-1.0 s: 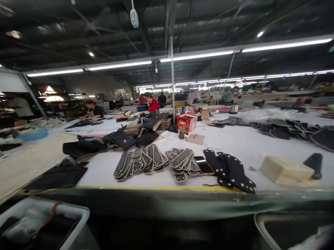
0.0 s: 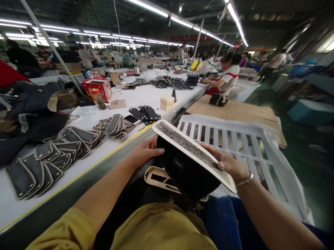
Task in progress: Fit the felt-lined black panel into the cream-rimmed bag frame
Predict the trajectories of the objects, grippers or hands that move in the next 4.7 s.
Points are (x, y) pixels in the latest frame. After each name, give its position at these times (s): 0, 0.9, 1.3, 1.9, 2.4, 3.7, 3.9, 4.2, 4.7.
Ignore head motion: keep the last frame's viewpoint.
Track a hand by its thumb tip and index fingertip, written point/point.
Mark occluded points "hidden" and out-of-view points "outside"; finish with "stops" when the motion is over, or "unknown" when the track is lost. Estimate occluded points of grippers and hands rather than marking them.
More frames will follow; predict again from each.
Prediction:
cream-rimmed black bag: (166, 185) (166, 185) (166, 185) (175, 192) (175, 194) (174, 194) (174, 195) (173, 194) (171, 195)
felt-lined black panel: (190, 165) (194, 150) (182, 162) (178, 164) (179, 167) (175, 180) (176, 178) (174, 179) (172, 183)
left hand: (164, 148)/(166, 140) (187, 140)/(184, 140) (164, 170)/(161, 168) (162, 171)/(158, 170) (161, 171)/(160, 171) (163, 178)/(164, 176) (163, 181)/(159, 179) (151, 194)/(153, 189) (150, 189)/(153, 187)
right hand: (221, 163)/(199, 145) (197, 167)/(207, 136) (197, 168)/(197, 149) (194, 174)/(189, 156) (198, 178)/(190, 158) (194, 191)/(186, 174) (193, 191)/(186, 174) (188, 194)/(180, 176) (187, 198)/(177, 180)

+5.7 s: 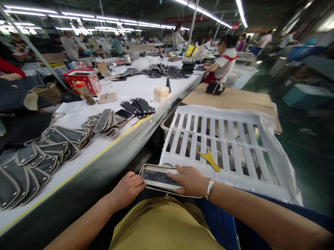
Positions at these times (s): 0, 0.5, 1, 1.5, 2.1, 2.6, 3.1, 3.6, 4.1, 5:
cream-rimmed black bag: (167, 191) (173, 195) (178, 198) (173, 193) (167, 189) (167, 189) (169, 187) (169, 189) (167, 189) (170, 188)
felt-lined black panel: (166, 178) (172, 183) (179, 188) (174, 184) (168, 181) stops

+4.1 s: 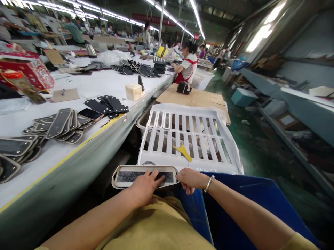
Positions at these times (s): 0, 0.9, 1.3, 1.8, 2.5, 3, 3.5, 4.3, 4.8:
felt-lined black panel: (145, 176) (146, 177) (147, 176) (148, 175) (149, 174) (151, 174) stops
left hand: (157, 202)/(165, 177) (157, 194)/(159, 169) (116, 169)/(119, 169) (117, 177)/(111, 183) (118, 171)/(115, 178) (117, 176)/(116, 183) (119, 173)/(114, 182) stops
right hand: (176, 178)/(183, 186) (176, 178)/(180, 183) (170, 172)/(182, 178) (133, 184)/(129, 175) (135, 181)/(127, 177) stops

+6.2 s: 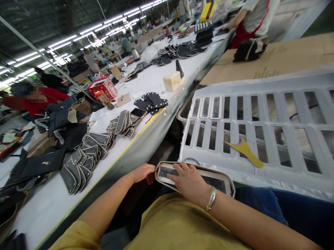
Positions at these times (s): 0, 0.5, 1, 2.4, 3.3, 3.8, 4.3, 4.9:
cream-rimmed black bag: (192, 188) (192, 188) (193, 188) (192, 189) (186, 187) stops
felt-lined black panel: (193, 179) (193, 179) (194, 180) (193, 181) (186, 180) stops
left hand: (157, 171)/(156, 176) (161, 170)/(155, 177) (163, 168)/(156, 175) (162, 170)/(154, 173) (208, 212)/(213, 191) (208, 214)/(213, 191) (208, 214)/(212, 190) (210, 217)/(212, 191)
right hand: (175, 183)/(169, 177) (175, 182)/(168, 177) (175, 183)/(168, 177) (192, 164)/(187, 151) (228, 195)/(239, 207) (229, 179)/(238, 201) (237, 196)/(238, 201) (231, 180)/(235, 203)

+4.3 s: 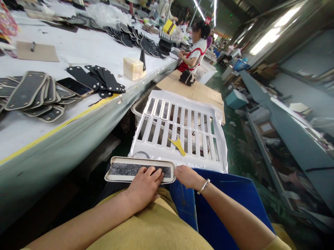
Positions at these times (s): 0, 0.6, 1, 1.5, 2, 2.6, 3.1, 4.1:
right hand: (178, 176)/(178, 179) (177, 164)/(177, 180) (173, 174)/(176, 181) (175, 173)/(175, 178) (176, 167)/(177, 180) (176, 175)/(176, 179) (177, 176)/(176, 179) (168, 171)/(176, 176)

